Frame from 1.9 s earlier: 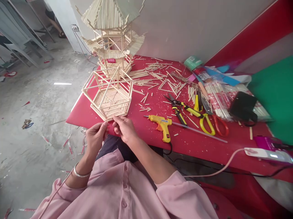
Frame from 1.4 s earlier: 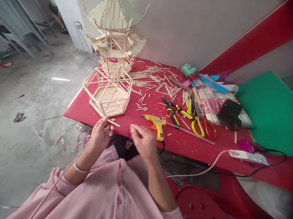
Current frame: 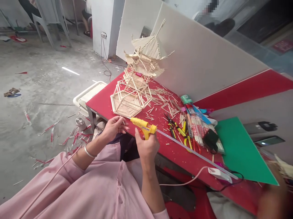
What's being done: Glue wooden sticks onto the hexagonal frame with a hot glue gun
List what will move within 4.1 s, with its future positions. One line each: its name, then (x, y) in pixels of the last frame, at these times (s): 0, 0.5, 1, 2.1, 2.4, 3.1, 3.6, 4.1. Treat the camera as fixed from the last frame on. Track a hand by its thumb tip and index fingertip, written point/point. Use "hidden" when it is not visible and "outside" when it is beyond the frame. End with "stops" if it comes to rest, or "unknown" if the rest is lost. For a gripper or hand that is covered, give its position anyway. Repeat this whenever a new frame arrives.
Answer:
yellow hot glue gun: (145, 127) (134, 118) (130, 115) (130, 115) (129, 115) (142, 123) (141, 126) (139, 126)
thin wooden stick: (124, 123) (123, 121) (120, 121) (122, 119) (122, 118) (125, 117) stops
left hand: (125, 117)/(124, 121) (125, 115)/(125, 118) (123, 116)/(121, 120) (123, 116)/(122, 119) (121, 115)/(123, 117) (122, 113)/(123, 114) stops
right hand: (136, 128)/(144, 131) (132, 122)/(137, 121) (130, 119)/(133, 119) (131, 120)/(133, 120) (130, 119)/(133, 119) (142, 127)/(144, 127) (143, 130)/(143, 126) (142, 130)/(142, 126)

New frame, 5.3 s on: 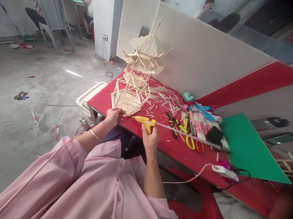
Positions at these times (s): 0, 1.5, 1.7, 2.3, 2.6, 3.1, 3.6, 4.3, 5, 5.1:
yellow hot glue gun: (147, 122) (153, 128) stops
thin wooden stick: (126, 115) (123, 111) (123, 111) (122, 111) (121, 109) (121, 109) (122, 110) (122, 109) (123, 111) (123, 111)
left hand: (122, 109)/(123, 110) (124, 107)/(120, 110) (123, 107)/(120, 110) (124, 108)/(121, 111) (114, 106)/(113, 101) (118, 107)/(118, 102) (117, 107)/(118, 103) stops
right hand: (144, 124)/(148, 126) (125, 119)/(125, 108) (125, 119)/(125, 109) (125, 120)/(125, 109) (125, 120)/(125, 109) (125, 120)/(125, 108) (126, 120)/(125, 108) (125, 120)/(125, 109) (134, 115)/(136, 113) (131, 116)/(131, 114)

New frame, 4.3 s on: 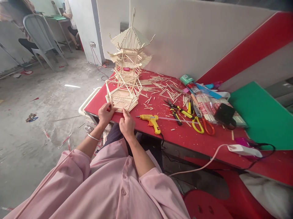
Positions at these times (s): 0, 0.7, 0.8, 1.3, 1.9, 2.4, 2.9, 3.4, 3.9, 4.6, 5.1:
left hand: (116, 108)/(114, 106) (116, 108)/(114, 106) (116, 108)/(114, 106) (115, 108)/(114, 106) (116, 108)/(114, 106) (115, 107)/(113, 104) (125, 111)/(126, 111) (123, 109)/(126, 111) stops
right hand: (124, 118)/(122, 108) (130, 112)/(133, 110) (128, 113)/(128, 111) (124, 116)/(125, 109) (123, 116)/(125, 109) (123, 118)/(122, 112) (135, 111)/(134, 106) (136, 105)/(133, 98) stops

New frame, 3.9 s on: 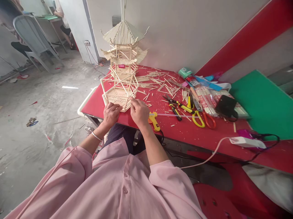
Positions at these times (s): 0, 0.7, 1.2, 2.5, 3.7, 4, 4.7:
thin wooden stick: hidden hidden hidden hidden (140, 91) (147, 90) (127, 114)
left hand: (119, 108)/(123, 109) (119, 108)/(123, 109) (120, 108)/(123, 109) (109, 109)/(108, 105) (147, 105)/(145, 104) (147, 100)/(146, 103) (123, 110)/(123, 112)
right hand: (133, 103)/(129, 96) (132, 104)/(129, 96) (132, 104)/(129, 97) (154, 126)/(152, 117) (146, 93)/(143, 94) (150, 92)/(150, 96) (133, 114)/(131, 117)

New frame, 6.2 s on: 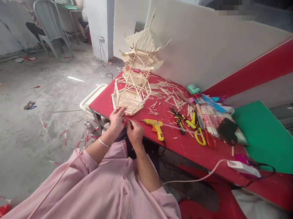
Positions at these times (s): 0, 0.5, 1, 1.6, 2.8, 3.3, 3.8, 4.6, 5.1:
thin wooden stick: (126, 119) (127, 122) (126, 122) (129, 114) (124, 115) (128, 114) (130, 117) stops
left hand: (128, 106)/(123, 108) (128, 106)/(123, 108) (128, 106)/(124, 108) (127, 111)/(122, 113) (125, 111)/(121, 113) (126, 111)/(123, 115) (128, 116)/(127, 116) stops
right hand: (129, 121)/(127, 119) (127, 122)/(126, 126) (127, 123)/(126, 127) (132, 117)/(132, 114) (158, 131)/(159, 127) unknown

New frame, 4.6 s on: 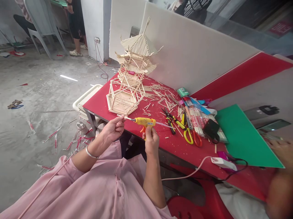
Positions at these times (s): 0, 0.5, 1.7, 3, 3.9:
thin wooden stick: (125, 117) (125, 117) (124, 117) (120, 114) (120, 114)
right hand: (149, 126)/(144, 130) (149, 126)/(144, 131) (149, 128)/(146, 133) (146, 130)/(148, 129) (144, 131)/(147, 130)

